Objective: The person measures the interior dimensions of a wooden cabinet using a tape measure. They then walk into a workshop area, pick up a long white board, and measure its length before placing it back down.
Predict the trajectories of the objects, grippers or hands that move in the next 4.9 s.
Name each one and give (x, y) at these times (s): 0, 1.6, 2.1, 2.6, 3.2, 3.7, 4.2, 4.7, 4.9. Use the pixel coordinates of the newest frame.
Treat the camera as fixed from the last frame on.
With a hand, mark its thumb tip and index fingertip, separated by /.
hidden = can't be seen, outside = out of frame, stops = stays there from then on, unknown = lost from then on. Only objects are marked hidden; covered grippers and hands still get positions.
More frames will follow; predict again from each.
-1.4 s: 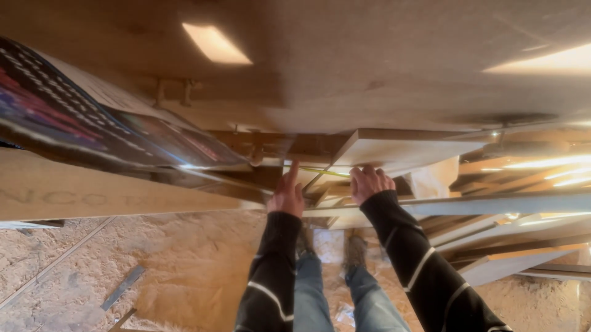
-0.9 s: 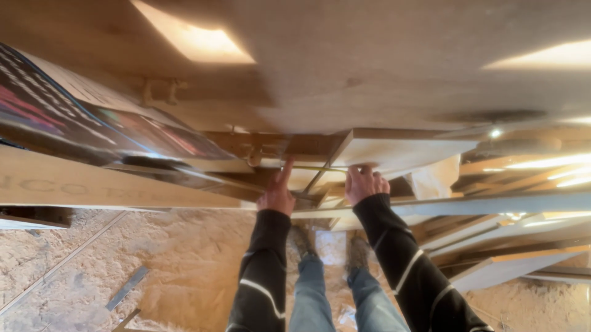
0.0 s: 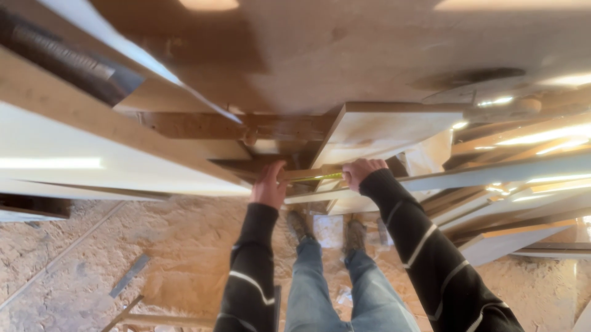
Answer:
red tape measure with yellow blade: (350, 174) (475, 330) outside outside outside outside outside outside outside
long narrow white board: (309, 174) outside outside outside outside outside outside stops
left hand: (286, 179)/(282, 163) outside outside outside outside outside outside outside outside
right hand: (349, 176)/(352, 182) (471, 321)/(458, 309) unknown

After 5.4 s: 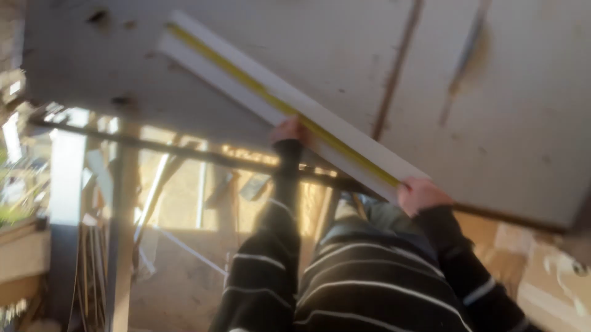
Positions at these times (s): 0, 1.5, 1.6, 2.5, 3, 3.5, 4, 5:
red tape measure with yellow blade: (409, 189) (397, 193) (398, 197) (418, 194) (405, 224) (418, 228) (437, 288) outside
long narrow white board: (291, 106) (291, 106) (291, 106) (277, 98) (245, 74) (245, 74) hidden hidden
left hand: (296, 118)/(302, 127) (383, 181)/(387, 180) (378, 181)/(383, 184) (362, 177)/(365, 185) (409, 223)/(412, 224) (407, 227)/(411, 240) (461, 275)/(447, 288) outside
right hand: (406, 186)/(406, 185) (382, 197)/(393, 179) (386, 192)/(388, 185) (424, 171)/(409, 178) (410, 201)/(396, 208) (413, 235)/(420, 219) outside outside

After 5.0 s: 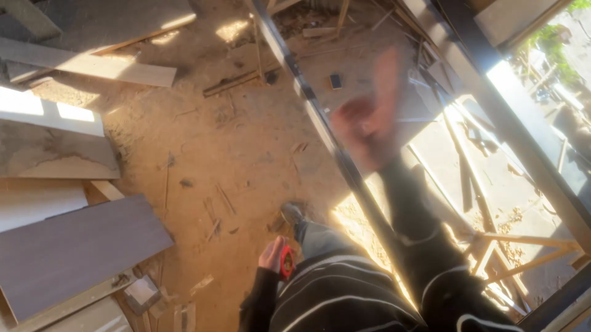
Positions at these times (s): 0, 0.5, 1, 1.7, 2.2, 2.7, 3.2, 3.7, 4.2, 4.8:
red tape measure with yellow blade: (286, 262) (262, 295) outside outside outside outside outside outside outside outside
left hand: (277, 238)/(287, 241) (243, 290)/(251, 284) outside/(209, 331) outside outside outside outside outside outside outside
right hand: (331, 137)/(339, 118) (250, 273)/(220, 254) outside outside outside outside outside outside outside outside

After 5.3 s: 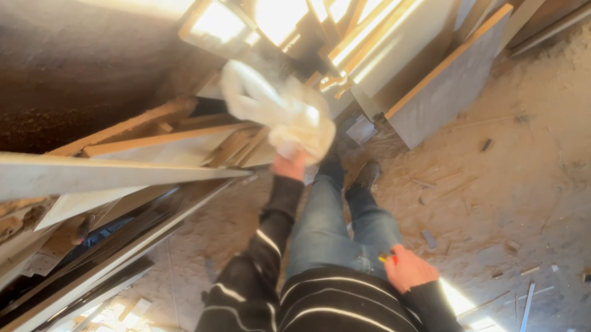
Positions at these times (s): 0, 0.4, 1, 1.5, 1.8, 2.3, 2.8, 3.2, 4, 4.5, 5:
red tape measure with yellow blade: (394, 259) (414, 261) (403, 253) (386, 252) (381, 247) (380, 249) (395, 238) (441, 255) (448, 300) outside outside
white plastic bag: (288, 113) (377, 163) (362, 142) stops
shorter stained white board: hidden (252, 70) (252, 70) (252, 67) (272, 99) (276, 107) (282, 163) (326, 235) (361, 301) (361, 316) outside
left hand: (303, 149)/(295, 142) (364, 178)/(355, 179) (301, 130)/(298, 130) (250, 77)/(229, 56) (262, 101)/(257, 94) (270, 119)/(269, 116) (286, 232)/(281, 210) (348, 314)/(346, 298) outside outside outside
right hand: (393, 258)/(397, 251) (411, 259)/(416, 252) (401, 251)/(407, 247) (383, 249)/(389, 245) (377, 247)/(383, 244) (377, 246)/(382, 244) (391, 240)/(396, 235) (440, 258)/(441, 248) (433, 297)/(426, 285) outside outside

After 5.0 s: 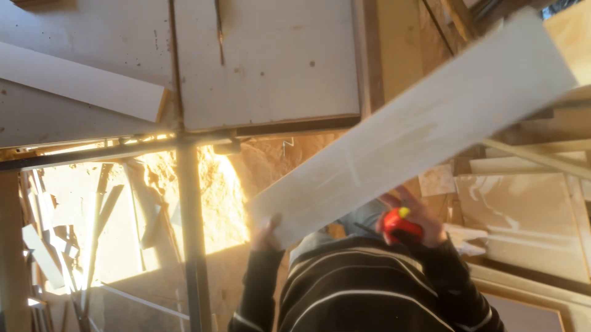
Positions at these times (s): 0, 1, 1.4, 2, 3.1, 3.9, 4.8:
red tape measure with yellow blade: (401, 226) (322, 150) (316, 161) (301, 145) (301, 171) (293, 162) (310, 178)
shorter stained white board: (411, 136) (286, 43) (286, 43) (286, 43) (286, 43) (286, 43) (295, 47)
left hand: (274, 224)/(284, 210) (303, 151)/(309, 157) (260, 81)/(261, 82) (286, 97)/(281, 82) (272, 118)/(278, 94) (280, 126)/(286, 129) (292, 138)/(296, 148)
right hand: (410, 210)/(387, 176) (316, 152)/(320, 146) (306, 159)/(310, 152) (303, 139)/(303, 139) (295, 164)/(300, 165) (287, 157)/(294, 156) (314, 162)/(312, 163)

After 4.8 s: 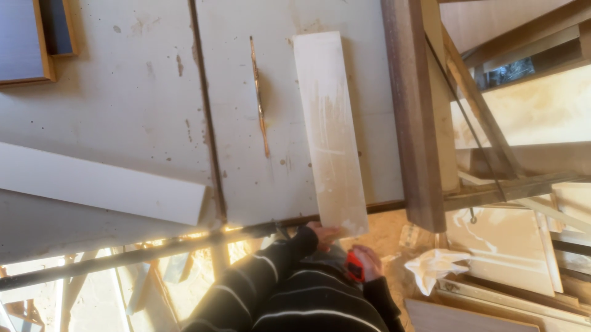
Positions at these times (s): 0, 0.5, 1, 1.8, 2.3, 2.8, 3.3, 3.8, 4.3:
red tape measure with yellow blade: (356, 266) (351, 264) (351, 274) (350, 270) (343, 272) (344, 275) (349, 273) (356, 272) (347, 285)
shorter stained white board: (330, 132) (348, 134) (343, 141) (333, 136) (331, 136) (333, 133) (347, 134) (350, 147) (347, 150)
left hand: (332, 223)/(334, 230) (350, 252)/(340, 253) (312, 244)/(312, 242) (320, 234)/(326, 239) (319, 234)/(329, 237) (315, 234)/(321, 236) (322, 234)/(322, 232) (326, 238)/(324, 240) (320, 235)/(320, 238)
right hand: (359, 250)/(353, 247) (351, 250)/(344, 246) (353, 256)/(347, 250) (349, 267)/(335, 257) (342, 270)/(328, 253) (342, 272)/(340, 244) (348, 266)/(342, 254) (363, 255)/(351, 251) (356, 269)/(346, 261)

